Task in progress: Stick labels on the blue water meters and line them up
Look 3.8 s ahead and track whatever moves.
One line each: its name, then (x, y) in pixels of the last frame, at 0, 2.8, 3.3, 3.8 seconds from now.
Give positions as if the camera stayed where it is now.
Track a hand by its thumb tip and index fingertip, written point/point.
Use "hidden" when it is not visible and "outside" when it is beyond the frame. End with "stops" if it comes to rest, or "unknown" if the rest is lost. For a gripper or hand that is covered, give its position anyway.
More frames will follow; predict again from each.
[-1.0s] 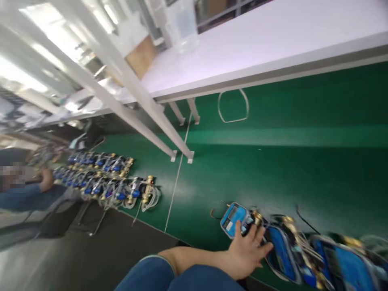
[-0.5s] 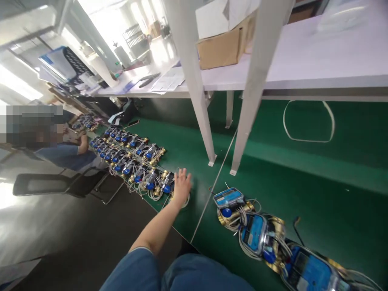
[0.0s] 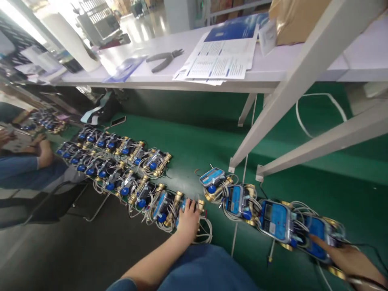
stack of white labels: hidden outside outside (363, 202)

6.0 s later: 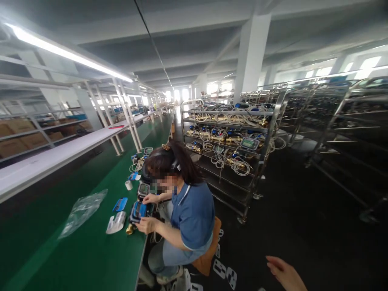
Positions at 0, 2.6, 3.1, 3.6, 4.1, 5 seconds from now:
bunch of blue and white labels: (135, 176) (135, 176) (139, 175) (139, 186) (131, 210) (99, 257)
stack of blue labels: (120, 205) (120, 205) (120, 205) (120, 205) (120, 218) (76, 285)
stack of silvery white labels: (116, 223) (116, 223) (116, 223) (116, 223) (116, 223) (101, 267)
small white tape roll: (129, 185) (129, 185) (129, 185) (129, 185) (131, 205) (118, 231)
unlabelled black water meter: (144, 189) (144, 189) (144, 189) (144, 189) (149, 211) (127, 281)
right hand: (268, 262)/(264, 260) (174, 165)/(174, 168) (143, 177)/(139, 179) (142, 189)/(131, 194) (136, 212)/(123, 217) (109, 256)/(89, 266)

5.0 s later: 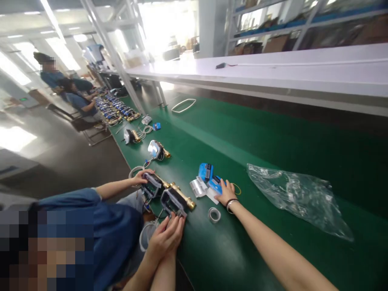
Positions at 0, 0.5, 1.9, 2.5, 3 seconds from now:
bunch of blue and white labels: (215, 188) (221, 177) stops
stack of blue labels: (206, 171) (205, 161) stops
stack of silvery white labels: (199, 188) (197, 171) stops
unlabelled black water meter: (176, 202) hidden (161, 190) stops
water meter with green circuit board: hidden hidden outside (294, 288) (287, 270)
stack of blue labels: hidden hidden (353, 276) (242, 165) (223, 154)
right hand: (217, 195)/(222, 180) outside outside (288, 285)/outside (280, 268)/(302, 290)

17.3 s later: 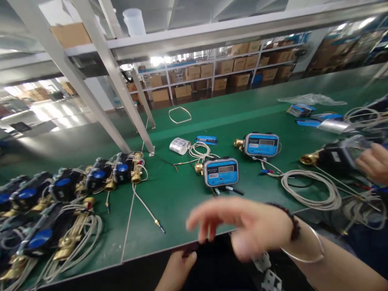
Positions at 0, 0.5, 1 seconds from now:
blue water meter with coiled cable: (219, 172) (220, 172) (184, 175)
right hand: (233, 215)/(204, 193) (229, 170)/(227, 163) (187, 176)/(188, 160)

